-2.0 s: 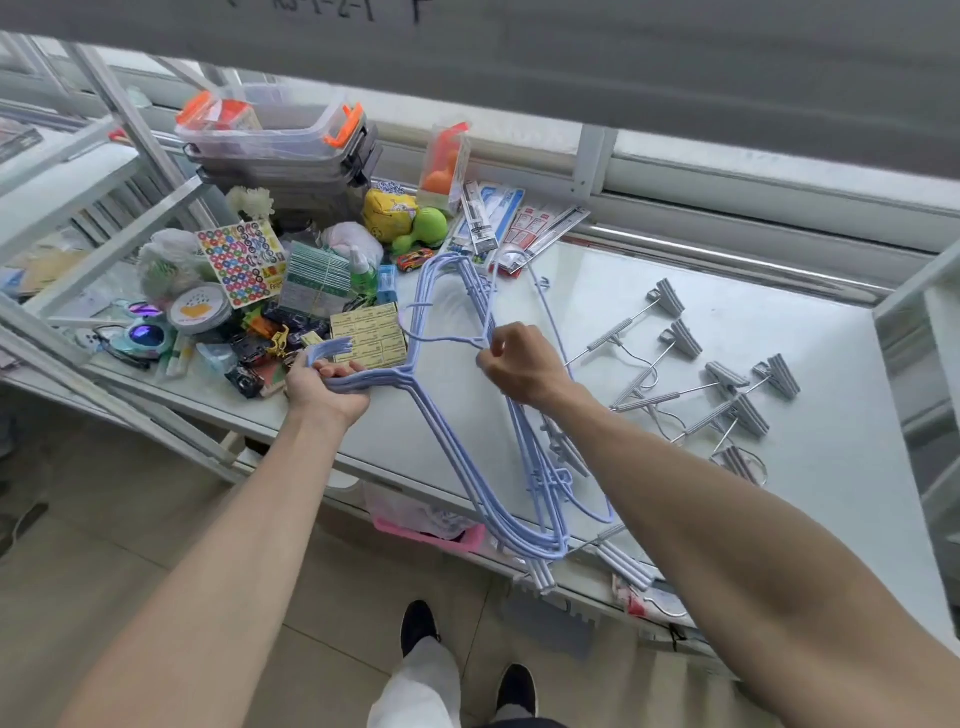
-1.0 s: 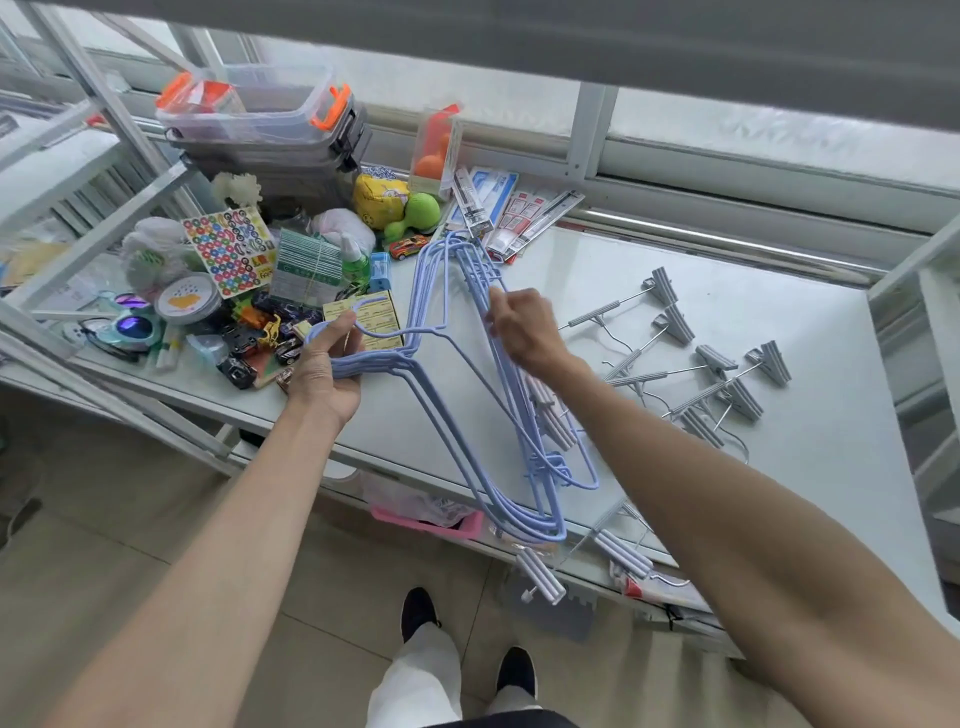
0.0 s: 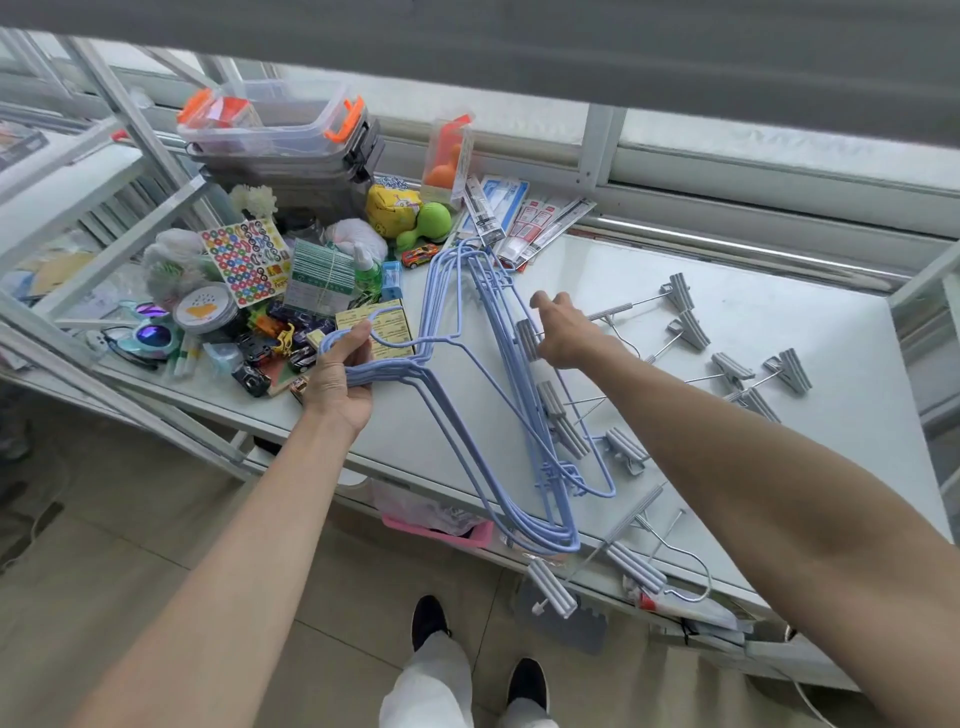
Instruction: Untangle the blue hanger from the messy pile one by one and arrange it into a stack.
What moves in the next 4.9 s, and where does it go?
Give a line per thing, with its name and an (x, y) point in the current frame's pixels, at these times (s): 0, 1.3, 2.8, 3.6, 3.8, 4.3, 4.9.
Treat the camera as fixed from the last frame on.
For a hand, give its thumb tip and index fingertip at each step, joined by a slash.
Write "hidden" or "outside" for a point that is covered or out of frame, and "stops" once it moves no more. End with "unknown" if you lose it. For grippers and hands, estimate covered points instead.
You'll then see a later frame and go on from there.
single blue hanger: (502, 365) (508, 364) (513, 365) (488, 361) (485, 365) (488, 371) (485, 374)
metal clip hanger: (607, 314) (653, 322) stops
metal clip hanger: (642, 371) (642, 371) (676, 373) (676, 362) stops
left hand: (367, 324)/(361, 324) (368, 328)/(357, 330) (359, 328)/(343, 342) (320, 327)/(339, 339) (325, 334)/(342, 342) (333, 334)/(331, 358) (332, 320)/(336, 351)
right hand: (546, 346)/(539, 321) (537, 400)/(553, 394) (624, 449)/(623, 434) (546, 398)/(556, 402) (542, 409)/(547, 412) (550, 419)/(555, 409) (515, 388)/(536, 396)

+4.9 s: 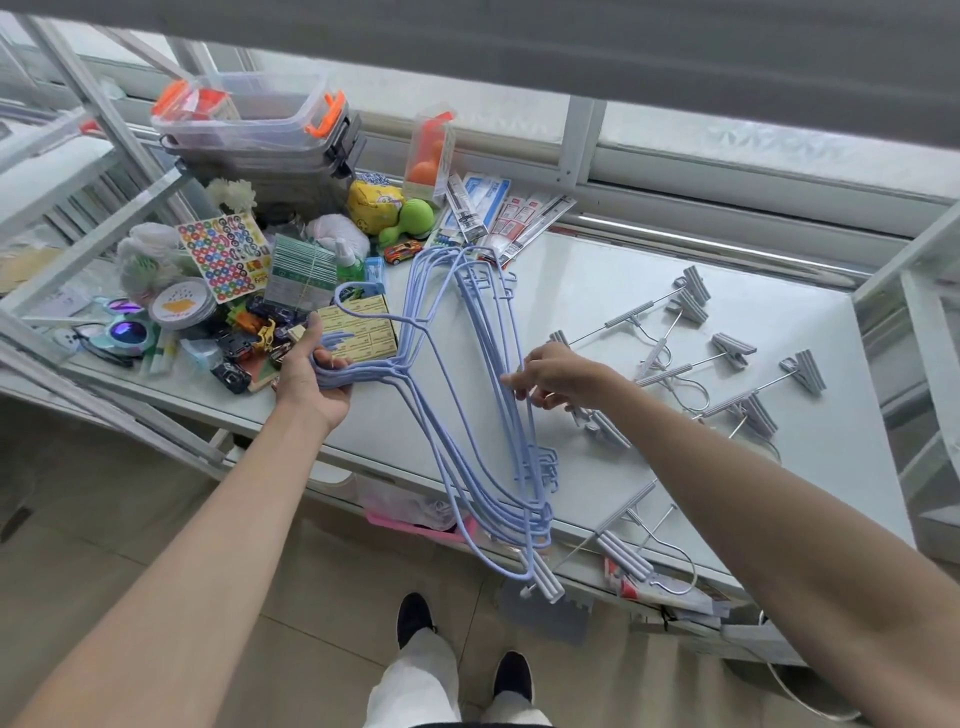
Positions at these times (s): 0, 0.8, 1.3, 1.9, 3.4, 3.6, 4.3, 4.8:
single blue hanger: (468, 368) (473, 376) (466, 396) (488, 396) (470, 371) (469, 369) (479, 378) (449, 398)
left hand: (314, 314)/(318, 345) (329, 325)/(322, 350) (329, 336)/(315, 362) (323, 351)/(309, 367) (305, 369)/(294, 380) (306, 372)/(291, 381) (309, 360)/(302, 369) (301, 355)/(308, 362)
right hand: (498, 382)/(518, 389) (528, 362)/(527, 368) (514, 341)/(521, 363) (513, 330)/(517, 327) (489, 292)/(485, 299) (509, 251)/(493, 269) (503, 282)/(484, 274) (489, 299)/(482, 312)

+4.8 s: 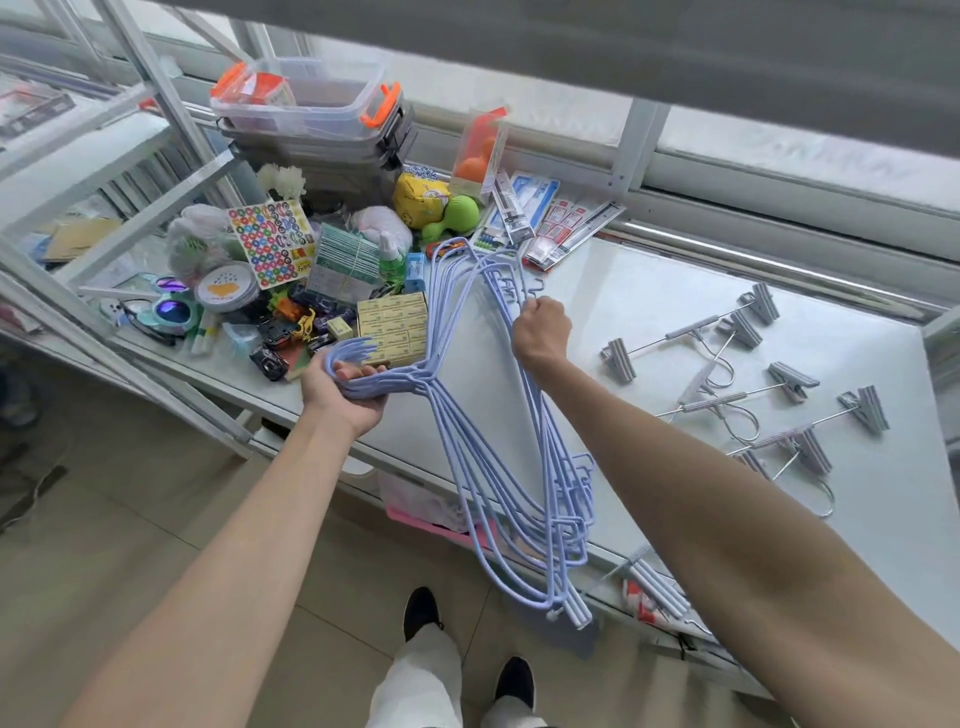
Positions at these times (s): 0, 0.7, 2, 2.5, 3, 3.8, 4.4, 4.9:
stack of blue hangers: (480, 411) (479, 404) (478, 408) (477, 411) (471, 412) (473, 396) (517, 396) (530, 391)
single blue hanger: (486, 405) (482, 401) (481, 405) (477, 407) (472, 408) (473, 395) (516, 395) (530, 390)
left hand: (341, 351)/(350, 359) (341, 352)/(349, 369) (339, 359)/(345, 372) (334, 358)/(336, 377) (337, 352)/(338, 366) (373, 307)/(368, 317) (414, 297)/(420, 304) (480, 308)/(462, 300)
right hand: (534, 306)/(525, 319) (511, 335)/(510, 326) (505, 312)/(512, 309) (512, 305)/(489, 256) (509, 302)/(496, 293) (527, 301)/(541, 317) (576, 362)/(611, 339) (595, 355)/(628, 331)

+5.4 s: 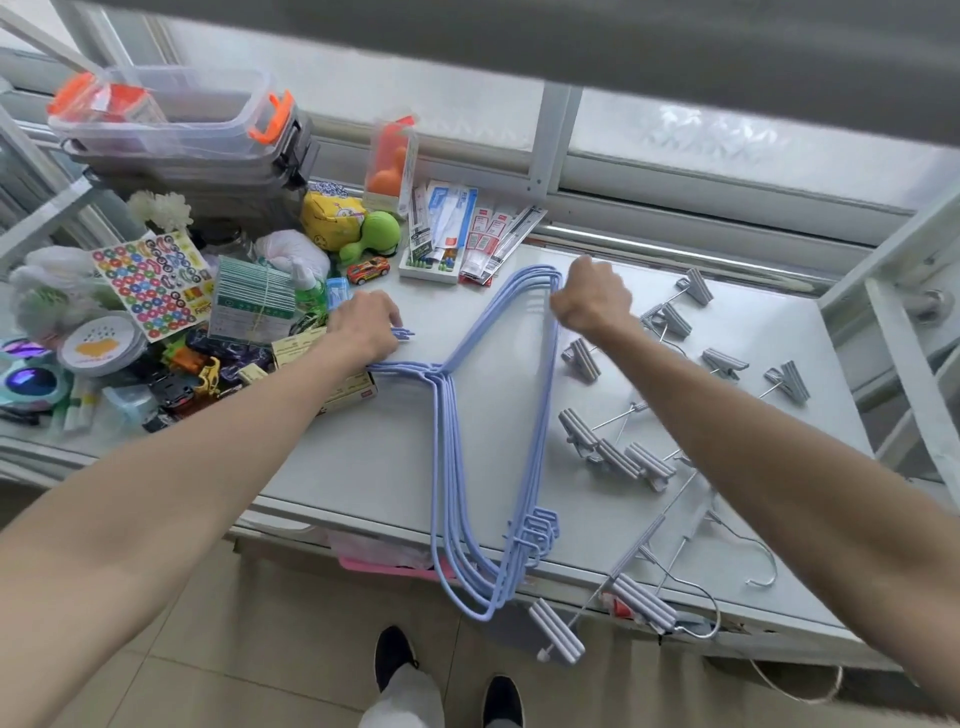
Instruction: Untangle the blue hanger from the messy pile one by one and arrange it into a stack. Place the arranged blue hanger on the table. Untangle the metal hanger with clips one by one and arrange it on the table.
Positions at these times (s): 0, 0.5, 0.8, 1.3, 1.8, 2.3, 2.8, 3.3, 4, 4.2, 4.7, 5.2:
metal clip hanger: (641, 320) (641, 320) (641, 320) (641, 320) (641, 320) (641, 320) (633, 347) (625, 349) (605, 328) (594, 325) (585, 314) (577, 310)
metal clip hanger: (654, 398) (654, 398) (654, 398) (654, 398) (654, 398) (654, 398) (651, 392) (664, 388) (629, 363) (617, 365) (601, 353) (596, 345)
metal clip hanger: (642, 381) (642, 381) (642, 381) (642, 381) (642, 381) (642, 381) (642, 381) (642, 381) (642, 381) (642, 381) (642, 403) (681, 372)
left hand: (385, 338)/(401, 328) (394, 348)/(394, 336) (392, 355)/(388, 335) (367, 344)/(386, 335) (436, 299)/(460, 260) (580, 335)/(588, 319) (604, 379)/(600, 379) (635, 354)/(626, 354) (649, 302)/(625, 322) (624, 336)/(618, 330) (610, 320)/(610, 310) (584, 315)/(593, 300)
right hand: (570, 292)/(575, 284) (560, 318)/(562, 308) (566, 288)/(561, 279) (571, 303)/(556, 300) (659, 291)/(656, 280) (735, 389)/(732, 391) (681, 378)/(675, 388) (670, 360)/(675, 378) (643, 353)/(633, 356) (638, 347)/(637, 357) (627, 395)/(655, 400) (679, 364)/(680, 370)

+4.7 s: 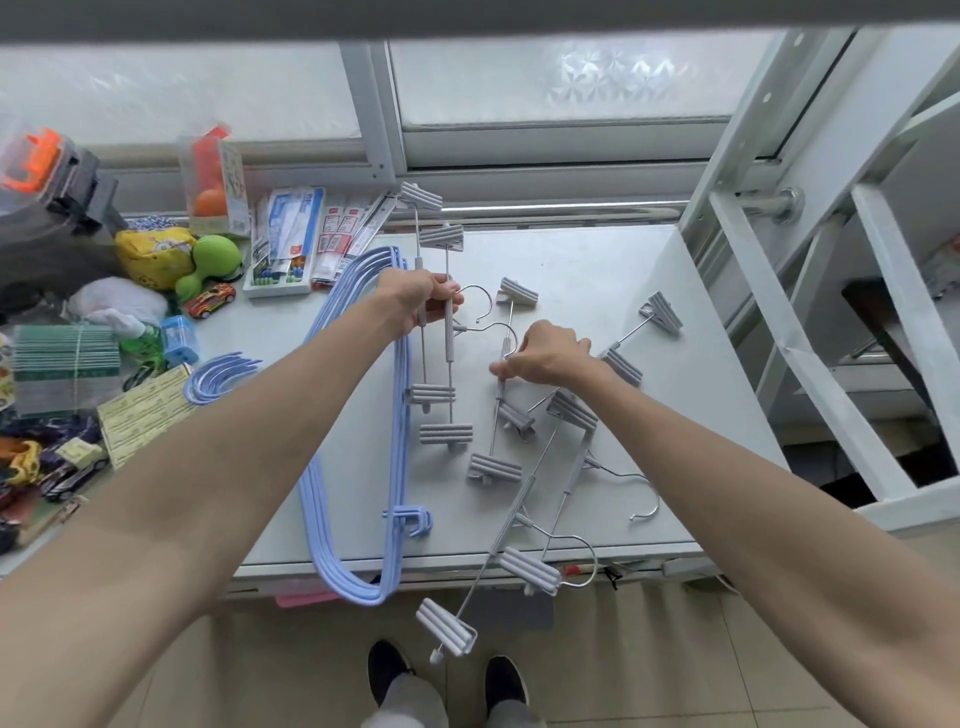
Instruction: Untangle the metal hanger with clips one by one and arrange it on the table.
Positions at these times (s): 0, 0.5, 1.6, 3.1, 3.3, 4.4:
metal clip hanger: (422, 294) (411, 292) (441, 313) stops
metal clip hanger: (449, 330) (442, 324) (467, 338) stops
metal clip hanger: (502, 369) (531, 330) (494, 370) stops
metal clip hanger: (593, 366) (593, 366) (590, 367) (603, 342) stops
metal clip hanger: (513, 510) (513, 510) (513, 510) (547, 504) (569, 488) (580, 465)
metal clip hanger: (578, 462) (578, 462) (578, 462) (628, 435) (641, 423) (683, 374)
left hand: (454, 294)/(452, 283) (431, 294)/(432, 277) (498, 307)/(495, 299) (571, 424)/(561, 435) (579, 415)/(579, 435) (578, 399)/(583, 418)
right hand: (490, 365)/(522, 362) (531, 322)/(535, 327) (638, 323)/(651, 316) (631, 350)/(639, 342) (644, 338)/(642, 326) (701, 286)/(696, 269)

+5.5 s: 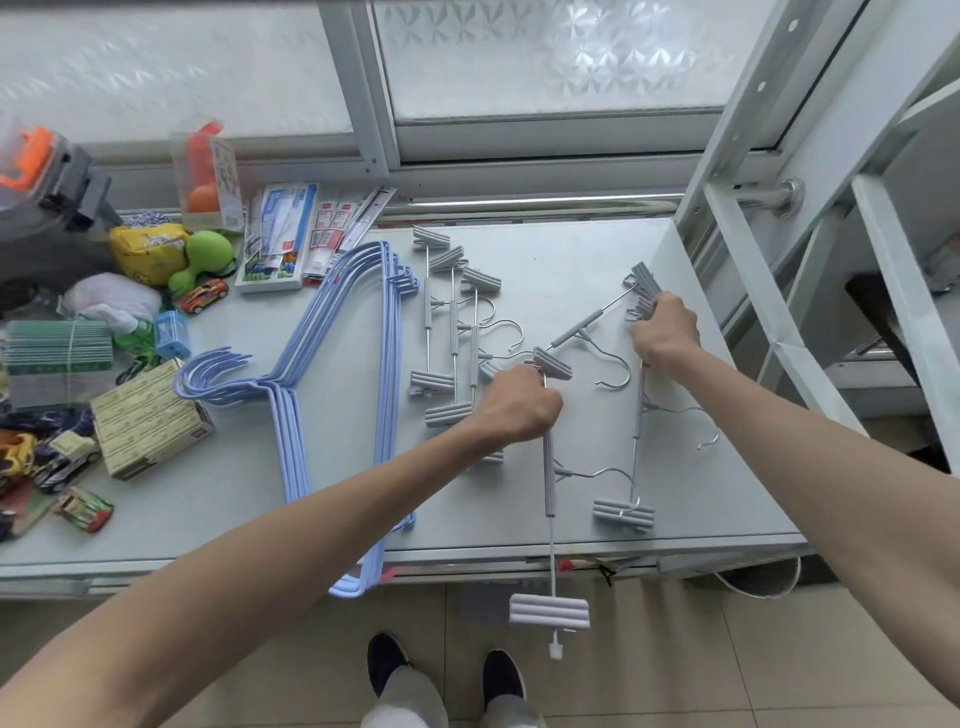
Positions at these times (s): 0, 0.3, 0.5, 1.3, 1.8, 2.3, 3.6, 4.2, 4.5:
metal clip hanger: (576, 329) (576, 329) (572, 333) (590, 338) (580, 358) (564, 363) (558, 392) stops
metal clip hanger: (549, 471) (535, 435) (500, 372) (503, 388) (507, 387) (509, 380) (518, 370) (522, 362) (522, 362)
metal clip hanger: (639, 405) (636, 412) (631, 416) (631, 416) (631, 416) (631, 416) (620, 405) (604, 424) (615, 411)
left hand: (538, 399)/(539, 406) (521, 364)/(529, 374) (484, 318)/(484, 326) (502, 317)/(481, 319) (510, 335)/(481, 311) (519, 355)/(491, 305) (562, 353)/(538, 312) (568, 353)/(567, 321) (566, 353)/(550, 307)
right hand: (645, 325)/(652, 312) (629, 310)/(654, 294) (573, 315)/(600, 321) (583, 326)/(592, 330) (567, 334)/(576, 353) (550, 332)/(559, 348) (627, 352)/(619, 345) (578, 365)/(582, 365) (604, 354)/(602, 365)

